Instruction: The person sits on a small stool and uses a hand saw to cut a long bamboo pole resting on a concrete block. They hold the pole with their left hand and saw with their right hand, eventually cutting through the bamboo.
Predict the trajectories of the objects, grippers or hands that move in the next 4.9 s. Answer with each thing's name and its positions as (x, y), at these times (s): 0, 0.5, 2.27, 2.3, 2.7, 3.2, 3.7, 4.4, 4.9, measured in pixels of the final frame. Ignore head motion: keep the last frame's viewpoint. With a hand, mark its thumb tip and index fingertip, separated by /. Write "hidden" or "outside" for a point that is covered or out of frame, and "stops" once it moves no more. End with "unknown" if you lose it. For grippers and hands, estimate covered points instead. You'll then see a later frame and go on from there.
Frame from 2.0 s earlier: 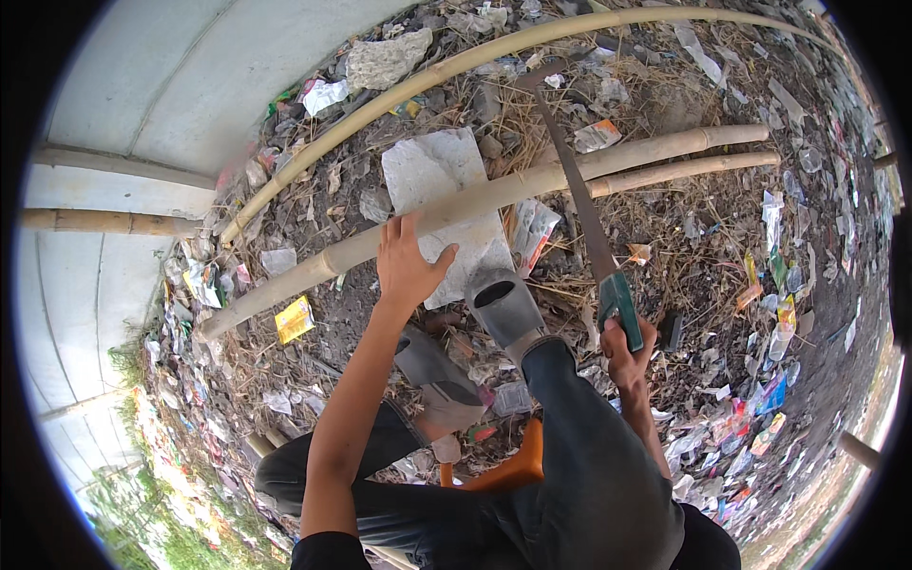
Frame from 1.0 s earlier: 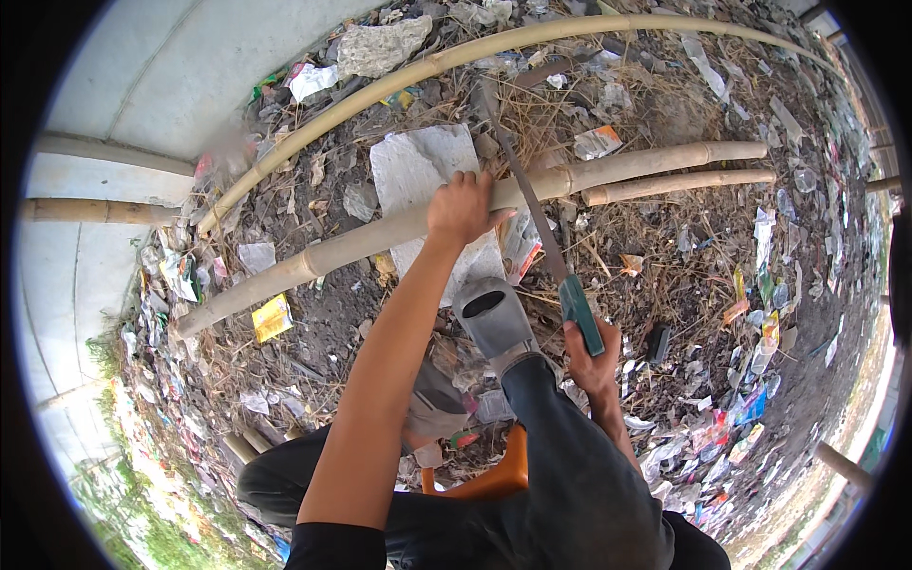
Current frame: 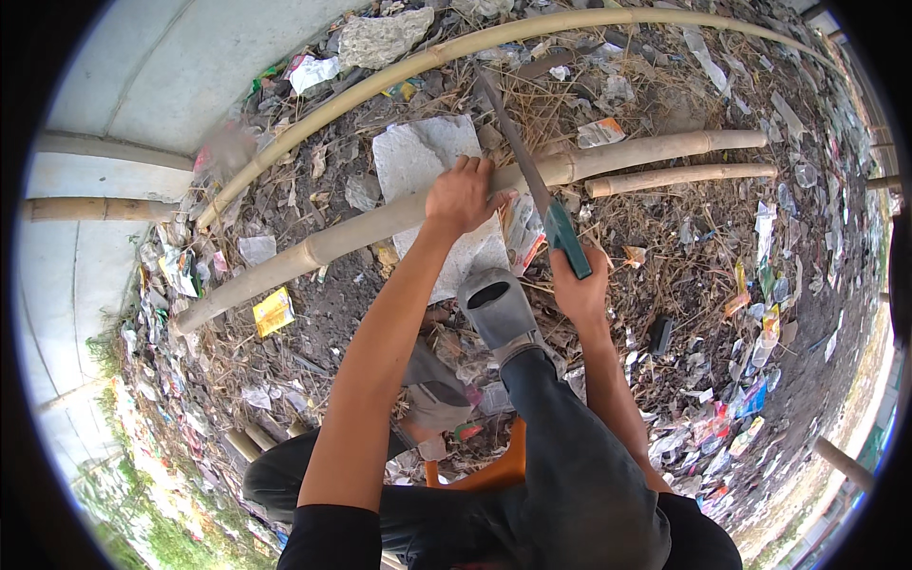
hand saw with green handle: (532, 177) (534, 185) (537, 217) (536, 220) (540, 220) (537, 218) (537, 216) (541, 213) (565, 258)
thick pale bamboo pole: (459, 197) (480, 193) (459, 197) stops
left hand: (507, 188)/(486, 168) (449, 157)/(447, 175) (376, 249)/(411, 192) (340, 285)/(423, 212) (400, 374)/(484, 225) (409, 363)/(490, 218) (426, 218)/(448, 238) (475, 196)/(450, 168) (498, 209)/(468, 184)
right hand: (558, 251)/(562, 268) (551, 265)/(562, 267) (542, 281)/(548, 291) (542, 281)/(548, 291) (541, 281)/(550, 295) (540, 281)/(549, 295) (541, 282)/(548, 295) (551, 277)/(557, 294) (594, 360)/(594, 375)

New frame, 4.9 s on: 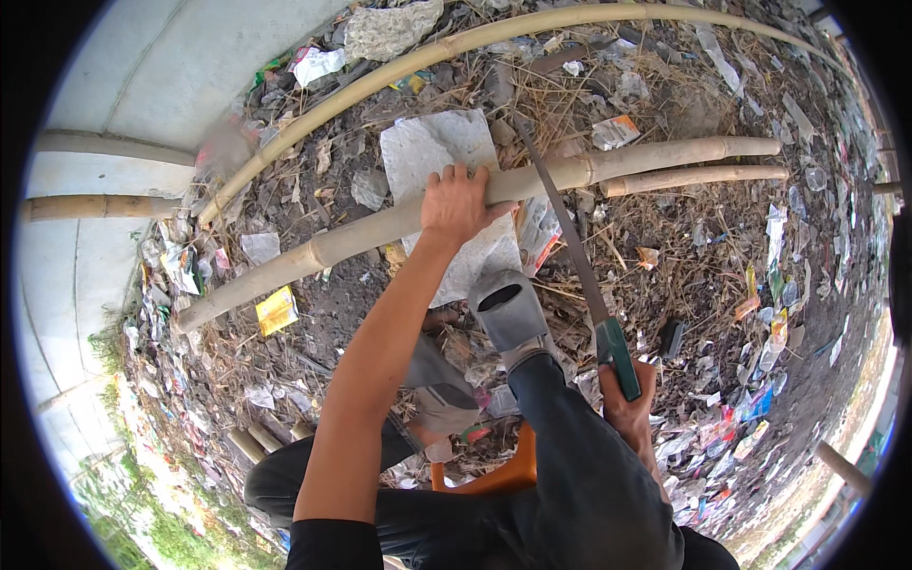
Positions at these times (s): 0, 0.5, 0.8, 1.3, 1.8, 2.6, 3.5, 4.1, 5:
hand saw with green handle: (579, 259) (555, 205) (569, 255) (580, 277) (542, 156) (593, 277) (586, 216) (581, 235) (588, 272)
thick pale bamboo pole: (473, 197) (491, 193) (477, 194) (489, 193) (493, 192) (492, 191) (494, 185) (439, 208) (456, 196)
left hand: (509, 206)/(477, 180) (512, 205)/(473, 181) (504, 208)/(478, 177) (511, 206)/(484, 178) (514, 166)/(488, 171) (506, 162)/(496, 168) (370, 215)/(366, 189) (359, 220)/(363, 193) (370, 240)/(366, 223)
right hand: (607, 365)/(606, 380) (581, 307)/(586, 322) (593, 352)/(594, 365) (600, 373)/(599, 386) (573, 235)/(572, 252) (621, 390)/(619, 406) (617, 310)/(621, 311) (609, 323)/(613, 337) (610, 371)/(613, 388)

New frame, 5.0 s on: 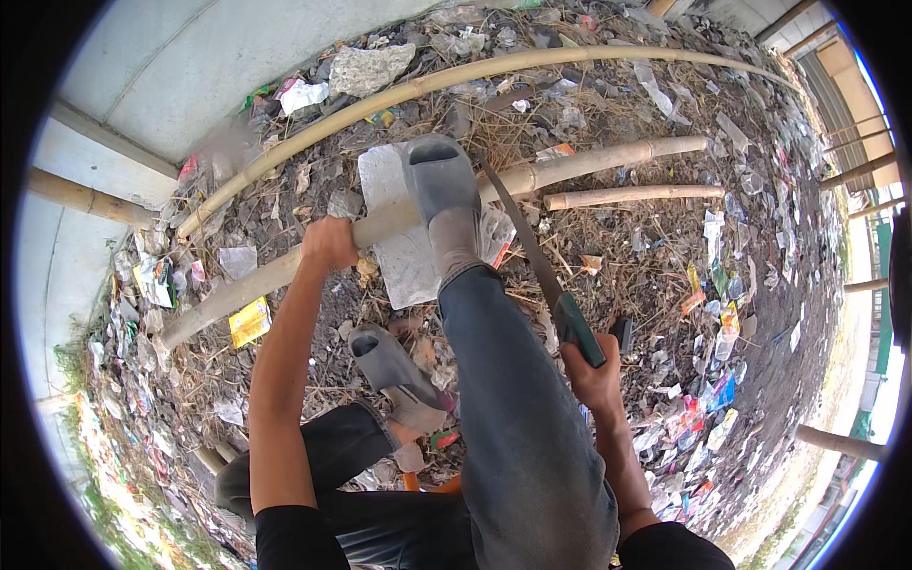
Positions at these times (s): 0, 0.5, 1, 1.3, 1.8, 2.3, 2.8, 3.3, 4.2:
hand saw with green handle: (539, 262) (544, 287) (526, 235) (521, 231) (506, 182) (510, 171) (512, 171) (515, 221) (532, 295)
thick pale bamboo pole: (428, 207) (430, 209) (432, 203) (438, 210) (445, 207) (449, 200) (449, 203) (448, 202) (435, 208)
right hand: (566, 344)/(572, 361) (588, 375)/(593, 388) (551, 308)/(556, 321) (539, 301)/(545, 314) (527, 246)/(531, 261) (534, 236)/(535, 249) (542, 223)/(540, 239) (529, 289)/(533, 303) (553, 391)/(552, 399)

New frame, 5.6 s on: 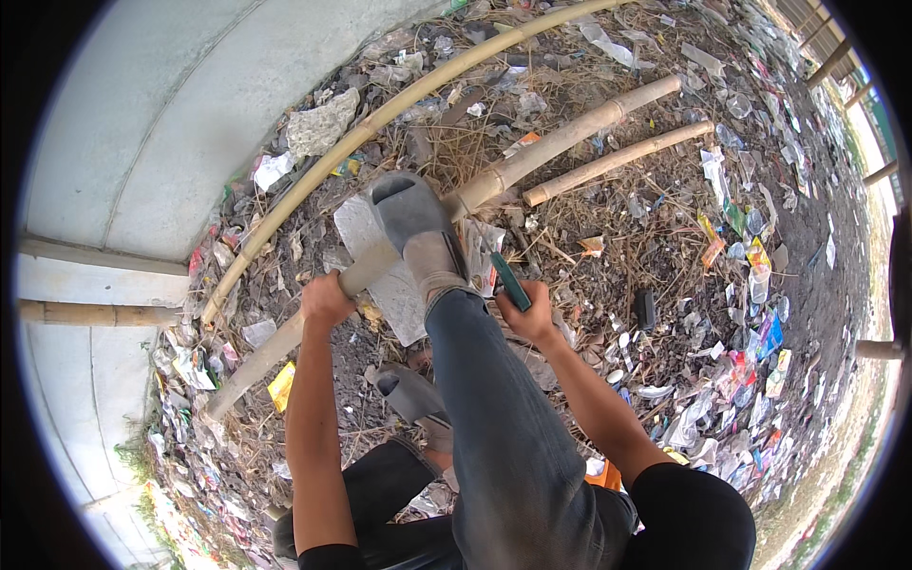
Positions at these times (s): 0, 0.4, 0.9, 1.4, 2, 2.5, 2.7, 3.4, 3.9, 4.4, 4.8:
hand saw with green handle: (476, 232) (529, 306) (518, 290) (476, 193) (517, 278) (459, 188) (522, 288) (509, 251) (516, 236) (509, 236) (510, 246)
thick pale bamboo pole: (422, 229) (411, 240) (412, 233) (422, 226) (421, 226) (421, 224) (415, 233) (415, 236) (404, 238) stops
right hand: (502, 298)/(507, 305) (572, 401)/(576, 410) (566, 379)/(572, 387) (500, 278)/(504, 286) (559, 369)/(568, 375) (487, 249)/(496, 255) (574, 379)/(580, 386) (554, 327)/(559, 332) (532, 284)/(542, 285) (530, 278)/(539, 288) (523, 274)/(527, 275)

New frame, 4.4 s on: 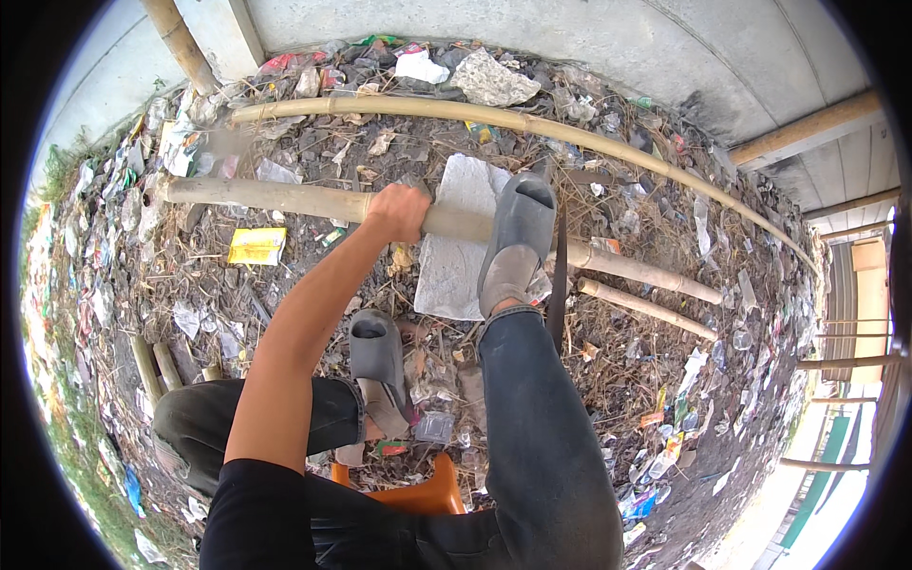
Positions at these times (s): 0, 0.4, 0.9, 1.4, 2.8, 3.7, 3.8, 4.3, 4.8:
hand saw with green handle: (557, 302) (553, 310) (553, 314) (550, 309) (553, 270) (554, 249) (568, 255) (615, 305) (568, 319)
thick pale bamboo pole: (482, 228) (484, 231) (485, 234) (482, 233) (479, 234) (489, 238) (490, 239) (501, 236) (489, 227)
left hand: (408, 233)/(418, 209) (406, 237)/(413, 213) (405, 236)/(413, 217) (403, 233)/(411, 213) (396, 237)/(403, 216) (397, 230)/(406, 207) (397, 228)/(408, 206) (396, 219)/(405, 200) (380, 209)/(388, 189)
right hand: (544, 343)/(544, 355) (545, 337)/(546, 340) (541, 332)/(541, 337) (541, 339)/(541, 347) (539, 347)/(538, 361) (532, 332)/(528, 334) (537, 338)/(533, 340) (554, 379)/(552, 382) (531, 385)/(528, 393)

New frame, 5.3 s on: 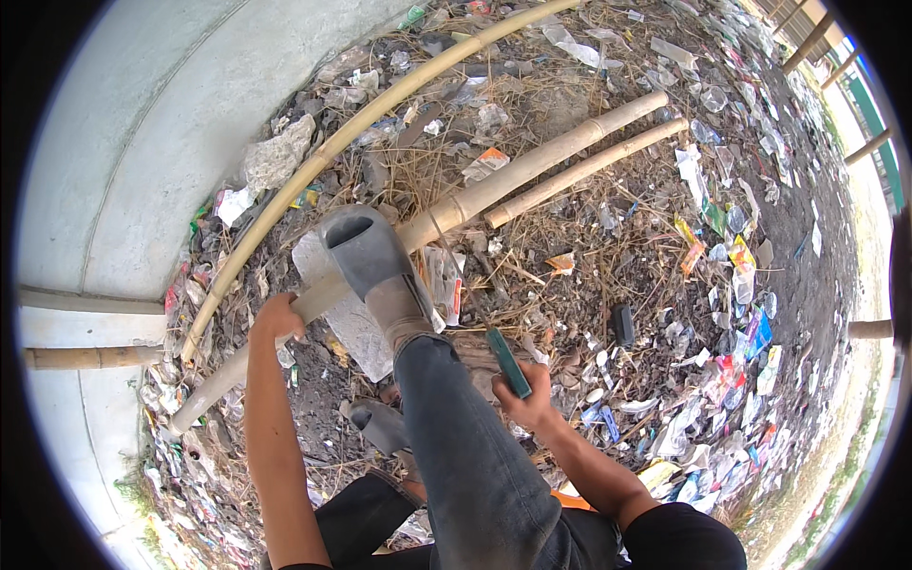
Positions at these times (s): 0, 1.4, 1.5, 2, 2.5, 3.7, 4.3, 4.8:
hand saw with green handle: (470, 294) (449, 281) (421, 221) (408, 223) (420, 236) (438, 254) (454, 268) (414, 229)
thick pale bamboo pole: (380, 252) (366, 265) (370, 258) (365, 263) (365, 261) (363, 270) stops
left hand: (295, 333)/(292, 303) (311, 320)/(306, 304) (316, 312)/(310, 298) (313, 315)/(309, 298) (313, 316)/(308, 300) (311, 322)/(307, 305) (313, 319)/(308, 299) (314, 322)/(303, 305)
right hand: (498, 381)/(502, 382) (509, 349)/(521, 366) (466, 274)/(479, 290) (455, 277)/(466, 288) (469, 295)/(481, 308) (478, 330)/(489, 342) (496, 358)/(501, 365) (456, 307)/(466, 316)

